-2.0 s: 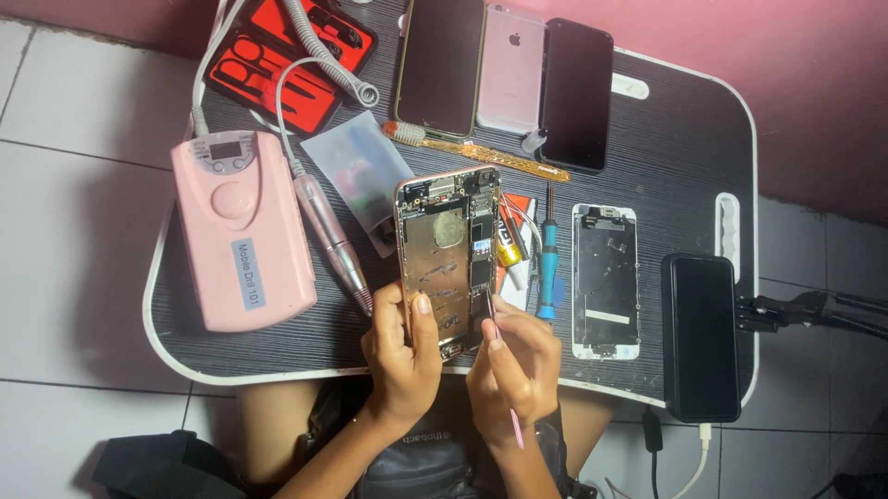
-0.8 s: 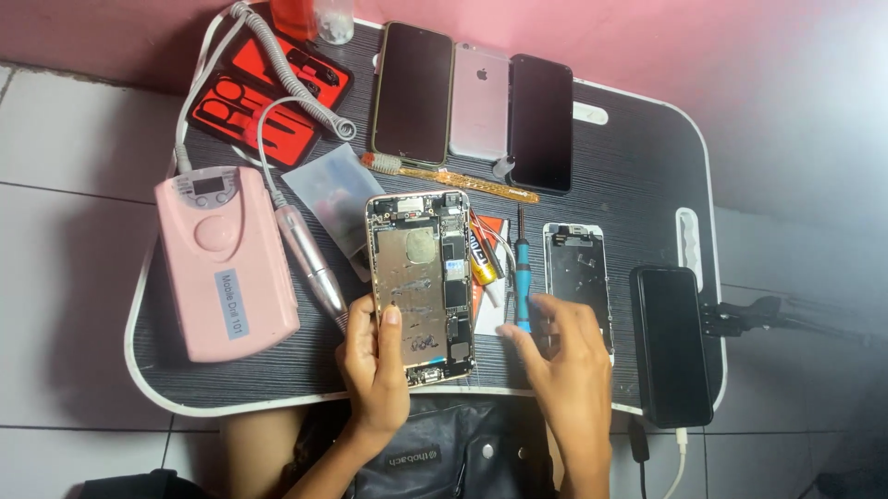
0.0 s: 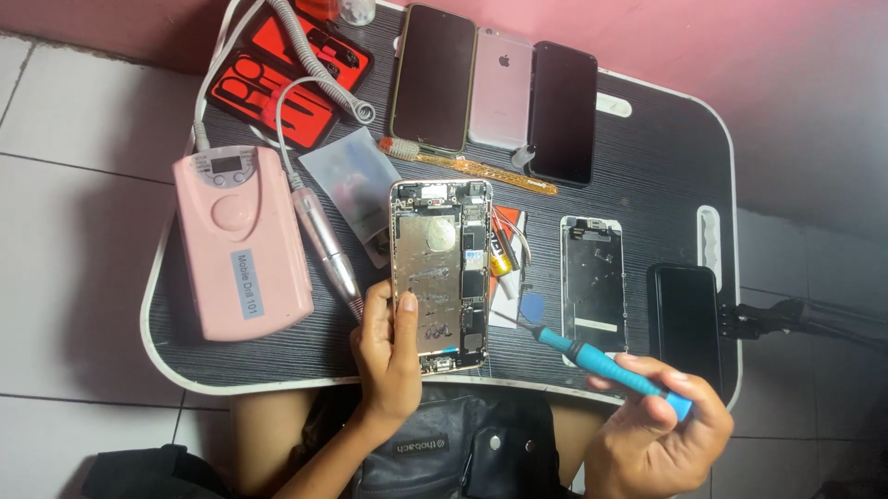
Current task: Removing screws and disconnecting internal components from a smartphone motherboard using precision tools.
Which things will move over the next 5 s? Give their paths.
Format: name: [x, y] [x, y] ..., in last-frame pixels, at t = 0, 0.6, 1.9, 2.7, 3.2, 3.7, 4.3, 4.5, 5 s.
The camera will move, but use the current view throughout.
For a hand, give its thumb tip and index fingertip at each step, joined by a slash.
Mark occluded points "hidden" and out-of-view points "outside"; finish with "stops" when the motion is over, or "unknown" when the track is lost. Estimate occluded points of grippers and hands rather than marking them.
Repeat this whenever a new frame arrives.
blue precision screwdriver: [599, 363] [587, 357] [570, 362] [575, 365] [575, 364] [575, 362] [567, 359] [583, 351] [648, 371]
right hand: [661, 400]/[672, 378] [646, 385]/[660, 373] [568, 370]/[646, 412] [586, 377]/[641, 415] [506, 382]/[643, 407] [547, 352]/[640, 402] [529, 387]/[634, 394] [558, 348]/[650, 388] [637, 372]/[745, 408]

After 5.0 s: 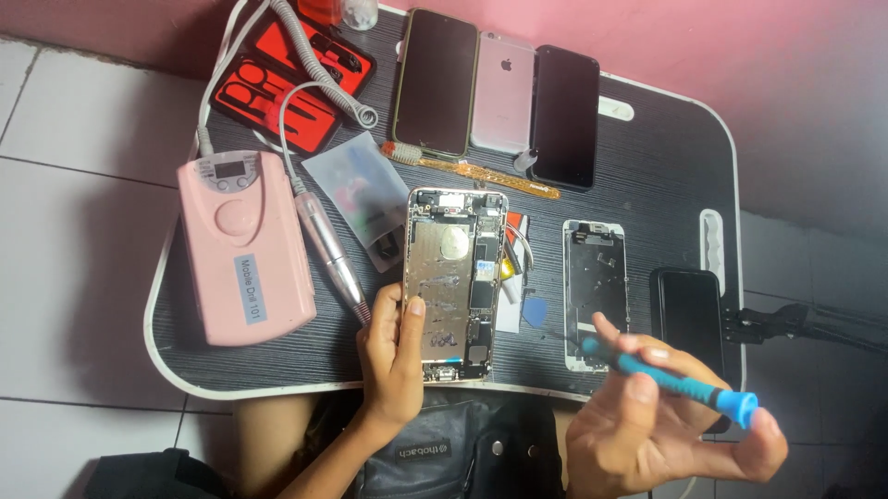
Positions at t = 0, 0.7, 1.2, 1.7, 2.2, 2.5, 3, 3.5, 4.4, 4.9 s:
opened smartphone chassis with motherboard: [454, 284] [451, 285] [453, 287] [453, 287] [454, 287] [460, 290] [441, 280] [432, 298] [429, 307] [427, 309]
blue precision screwdriver: [655, 376] [496, 351] [644, 276] [635, 279] [532, 380] [509, 371] [527, 359] [547, 351] [662, 387] [586, 300]
left hand: [418, 306]/[430, 300] [419, 306]/[428, 300] [422, 306]/[430, 300] [421, 307]/[429, 300] [420, 306]/[430, 298] [423, 308]/[431, 301] [473, 333]/[419, 286] [400, 296]/[434, 265] [365, 292]/[417, 261] [369, 283]/[453, 258]
right hand: [642, 376]/[752, 413] [493, 332]/[490, 313] [625, 280]/[623, 274] [616, 277]/[618, 275] [518, 375]/[494, 327] [509, 362]/[475, 315] [495, 360]/[493, 317] [510, 335]/[521, 308] [602, 374]/[602, 348] [549, 352]/[547, 335]

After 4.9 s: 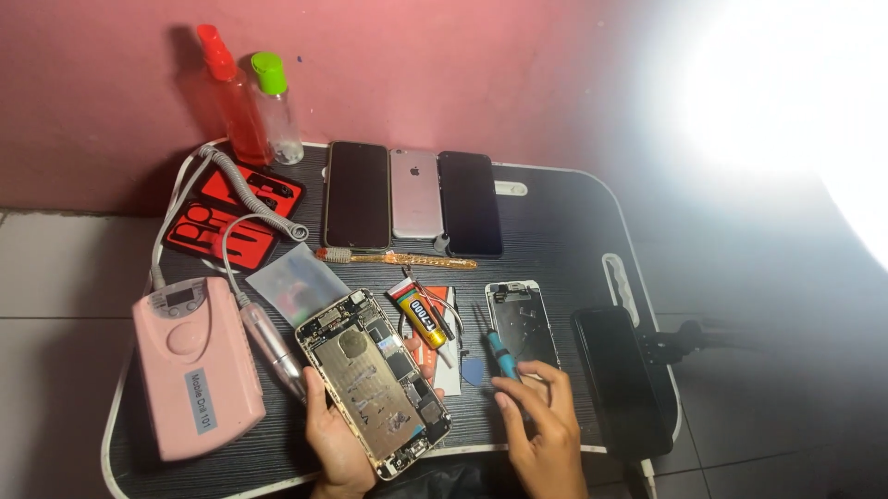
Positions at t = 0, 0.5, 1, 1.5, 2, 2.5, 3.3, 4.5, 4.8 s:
blue precision screwdriver: [501, 353] [484, 337] [465, 347] stops
thin black pry tool: hidden hidden hidden hidden hidden [497, 294] [476, 386] [443, 390] [454, 377]
left hand: [314, 369]/[392, 331] [313, 371]/[398, 341] [308, 373]/[392, 335] [315, 368]/[397, 337] [315, 369]/[398, 335] [317, 369]/[398, 332] [321, 367]/[405, 335] [327, 375]/[384, 359] [325, 379]/[378, 343]
right hand: [500, 404]/[496, 388] [488, 379]/[483, 359] [471, 304]/[468, 289] [461, 320]/[461, 285] [461, 315]/[465, 295] [503, 292]/[499, 296] [470, 391]/[450, 366] [399, 400]/[430, 366] [439, 382]/[441, 370]

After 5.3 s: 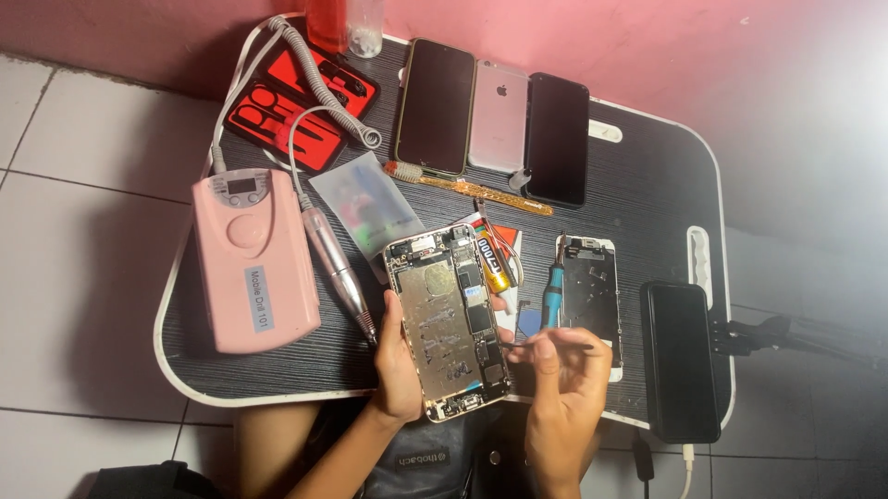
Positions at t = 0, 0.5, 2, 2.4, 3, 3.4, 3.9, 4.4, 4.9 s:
opened smartphone chassis with motherboard: [447, 323] [445, 324] [449, 327] [451, 326] [455, 329] [462, 337] stops
thin black pry tool: [547, 345] [536, 344] [534, 338] [534, 338] [536, 341] [524, 323] [525, 330] stops
left hand: [389, 299]/[442, 280] [386, 292]/[475, 278] [393, 290]/[474, 275] [394, 290]/[476, 277] [404, 291]/[478, 276] [417, 300]/[482, 291] [417, 299]/[482, 294] [415, 291]/[485, 286] [409, 298]/[462, 289]
right hand: [539, 346]/[555, 334] [524, 343]/[545, 332] [520, 339]/[535, 333] [518, 337]/[533, 333] [521, 343]/[536, 337] [508, 331]/[518, 329] [513, 331]/[520, 330] [511, 331]/[520, 335] [521, 334]/[528, 334]

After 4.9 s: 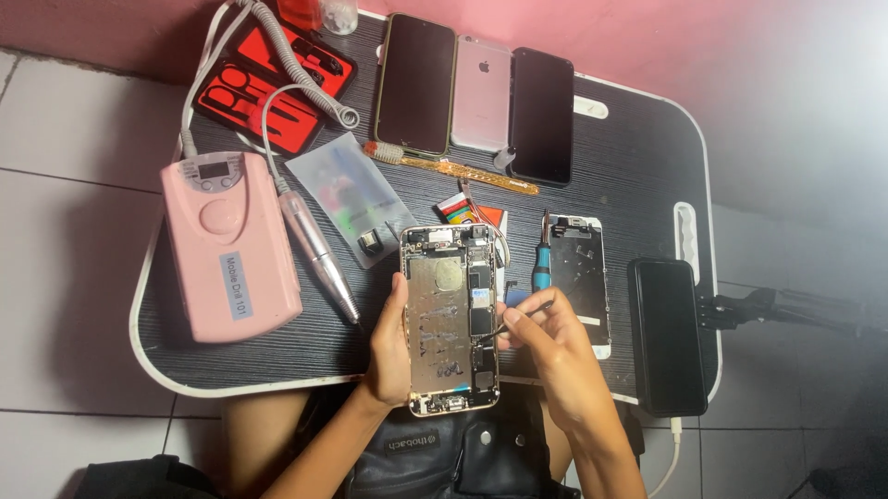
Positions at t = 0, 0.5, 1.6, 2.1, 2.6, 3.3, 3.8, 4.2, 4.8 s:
opened smartphone chassis with motherboard: [450, 319] [431, 302] [416, 314] [419, 313] [411, 319] [409, 324] [404, 325] [406, 321] [431, 289]
thin black pry tool: [519, 317] [531, 332] [515, 332] hidden hidden hidden hidden hidden hidden
left hand: [397, 284]/[450, 273] [375, 311]/[406, 264] [386, 338]/[434, 284] [401, 352]/[446, 305] [397, 359]/[441, 279] [401, 367]/[448, 282] [402, 366]/[432, 282] [399, 358]/[443, 293] [373, 264]/[461, 252]
right hand: [511, 318]/[518, 318] [516, 347]/[537, 350] [524, 343]/[512, 313] [467, 337]/[468, 321] [458, 344]/[460, 332] [457, 346]/[462, 333] [453, 333]/[457, 330] [458, 333]/[467, 336] [552, 268]/[522, 256]

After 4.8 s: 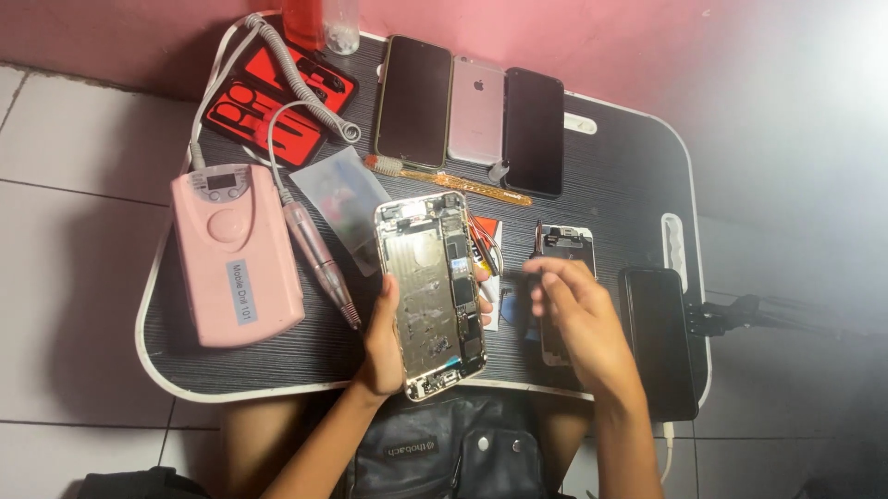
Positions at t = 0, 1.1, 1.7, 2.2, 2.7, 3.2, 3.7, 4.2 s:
opened smartphone chassis with motherboard: [431, 295] [440, 312] [440, 312] [441, 305] [443, 307] stops
blue precision screwdriver: [536, 277] [630, 336] [575, 350] [571, 344] [576, 366] [575, 354] [577, 332] [579, 330]
left hand: [376, 272]/[460, 260] [403, 281]/[466, 258] [403, 280]/[468, 259] [395, 267]/[468, 259] [402, 270]/[470, 259] [403, 273]/[470, 257] stops
right hand: [547, 276]/[518, 265] [678, 378]/[693, 372] [623, 386]/[640, 375] [556, 356]/[627, 363] [578, 377]/[648, 372] [577, 368]/[640, 361] [580, 339]/[639, 309] [586, 335]/[642, 301]

